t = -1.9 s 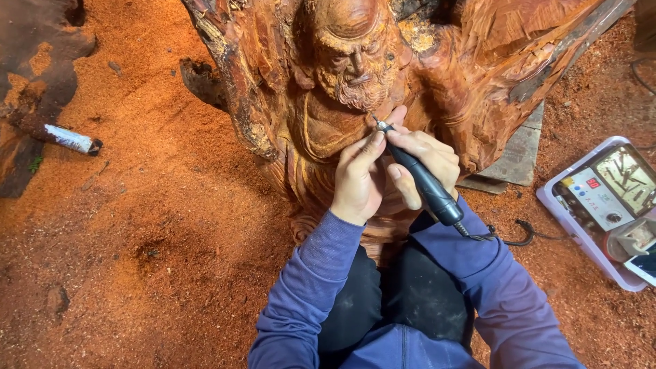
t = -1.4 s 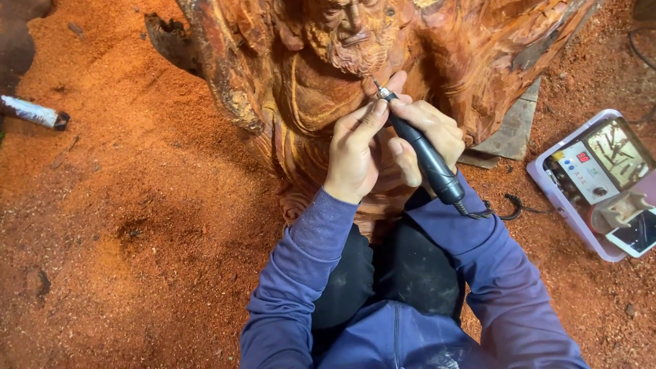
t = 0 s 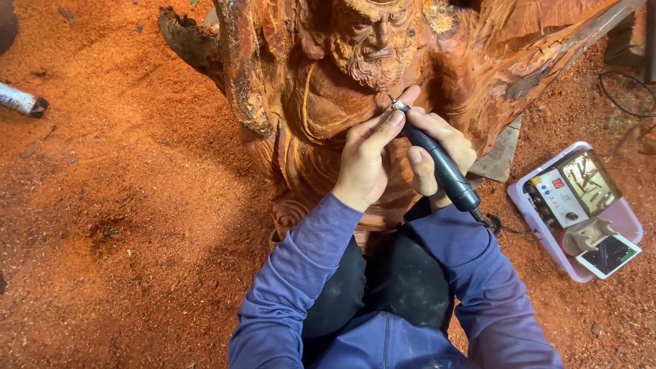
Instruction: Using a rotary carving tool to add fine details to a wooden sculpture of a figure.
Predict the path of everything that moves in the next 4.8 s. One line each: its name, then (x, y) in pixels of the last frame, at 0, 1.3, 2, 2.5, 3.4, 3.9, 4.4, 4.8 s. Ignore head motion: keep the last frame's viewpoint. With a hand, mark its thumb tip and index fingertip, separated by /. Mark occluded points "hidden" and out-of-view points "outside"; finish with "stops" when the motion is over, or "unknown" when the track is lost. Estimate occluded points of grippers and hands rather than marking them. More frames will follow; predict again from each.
black corded rotary carving tool: (438, 157) (426, 193) (395, 191) (506, 154) (422, 177) (400, 183) (406, 164) (403, 157)
left hand: (401, 110)/(413, 95) (409, 146)/(430, 147) (371, 138)/(397, 137) (471, 103)/(484, 93) (385, 118)/(396, 122) (377, 119)/(390, 123) (380, 97)/(393, 102) (376, 95)/(389, 100)
right hand: (413, 149)/(413, 115) (403, 198)/(461, 154) (435, 220)/(433, 202) (517, 151)/(488, 98) (394, 167)/(397, 125) (370, 156)/(376, 135) (373, 138)/(379, 106) (368, 133)/(375, 102)

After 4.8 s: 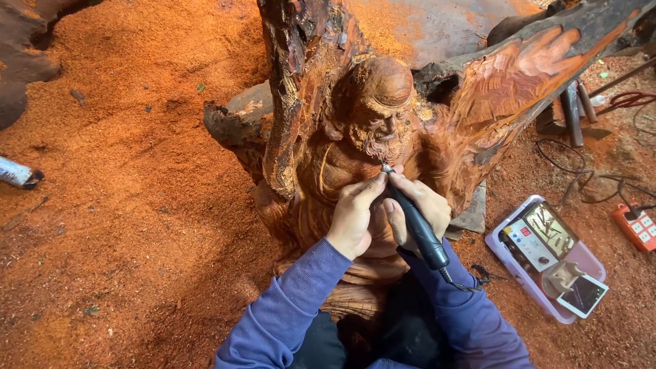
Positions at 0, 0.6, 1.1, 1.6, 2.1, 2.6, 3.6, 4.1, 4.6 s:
black corded rotary carving tool: (415, 218) (392, 241) (364, 247) (345, 225) (340, 198) (339, 196) (346, 203) (346, 200) (351, 199)
left hand: (387, 171)/(397, 174) (374, 191)/(393, 197) (339, 201)/(357, 203) (338, 176)/(356, 191) (344, 149)/(360, 166) (348, 147)/(363, 163) (348, 153)/(360, 170) (351, 150)/(362, 167) (359, 149)/(369, 167)
right hand: (386, 201)/(390, 177) (366, 266)/(395, 208) (348, 278)/(357, 232) (320, 246)/(329, 248) (320, 205)/(323, 214) (318, 202)/(322, 210) (323, 221)/(317, 204) (319, 216)/(327, 213) (325, 214)/(333, 213)

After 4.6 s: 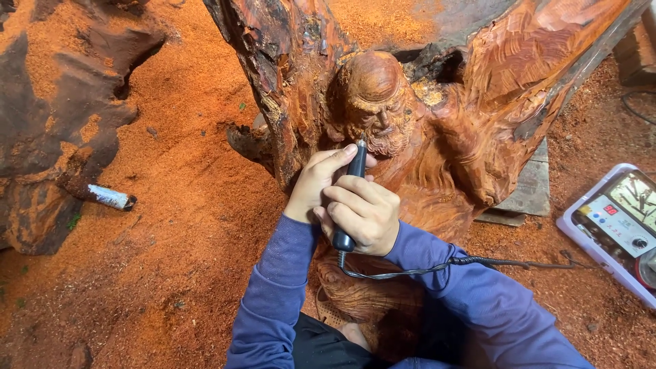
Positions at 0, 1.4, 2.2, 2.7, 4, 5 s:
left hand: (354, 146)/(371, 161) (360, 147)/(371, 165) (359, 146)/(373, 161) (359, 144)/(375, 160) (362, 150)/(371, 171) (362, 155)/(371, 176)

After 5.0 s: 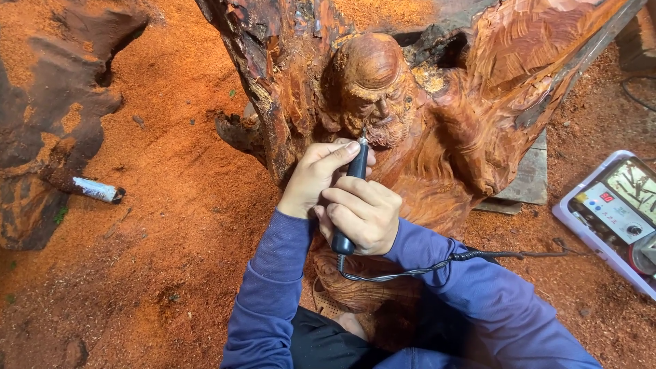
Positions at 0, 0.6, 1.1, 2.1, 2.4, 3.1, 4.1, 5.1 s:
black corded rotary carving tool: (352, 197) (354, 200) (341, 200) (346, 198) (346, 196) (345, 197) (344, 197) (331, 207)
left hand: (360, 146)/(370, 168) (363, 150)/(372, 168) (346, 143)/(363, 162) (351, 145)/(366, 164) (351, 146)/(364, 167) (351, 143)/(363, 167) (349, 145)/(365, 162) (328, 157)/(345, 170)
right hand: (322, 211)/(331, 213) (325, 215)/(333, 217) (302, 219)/(318, 222) (310, 213)/(322, 219) (311, 211)/(323, 217) (310, 213)/(323, 219) (307, 214)/(323, 219) (319, 236)/(304, 225)

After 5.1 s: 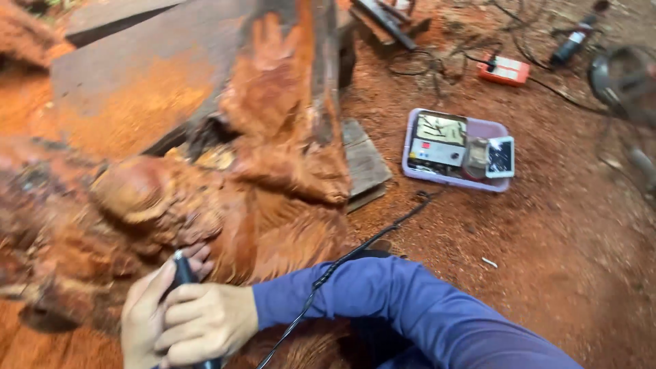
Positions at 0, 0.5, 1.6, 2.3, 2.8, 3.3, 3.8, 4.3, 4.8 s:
black corded rotary carving tool: (195, 313) (172, 304) (198, 295) (202, 291) (208, 294) stops
left hand: (170, 265)/(198, 263) (154, 279)/(189, 273) (173, 247)/(209, 249) (177, 241)/(212, 243) (187, 243)/(218, 248) stops
right hand: (180, 361)/(168, 355) (144, 299)/(144, 290) (157, 350)/(183, 336) (167, 336)/(190, 327) (172, 338)/(195, 330) (172, 335)/(196, 327) stops

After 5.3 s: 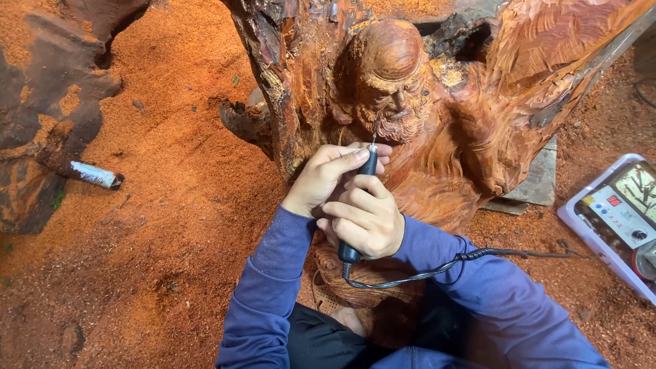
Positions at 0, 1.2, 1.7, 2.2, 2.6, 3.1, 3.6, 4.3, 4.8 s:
black corded rotary carving tool: (360, 203) (325, 197) (309, 177) (307, 205) (366, 196) (368, 188) (368, 194) (374, 198) (376, 203)
left hand: (366, 151)/(382, 170) (320, 169)/(339, 176) (304, 155)/(319, 168) (326, 155)/(335, 144) (365, 146)/(384, 163) (368, 138)/(387, 156) (370, 141)/(388, 161) (373, 147)/(391, 163) (378, 149)/(394, 164)
right hand: (323, 217)/(337, 225) (324, 217)/(308, 201) unknown

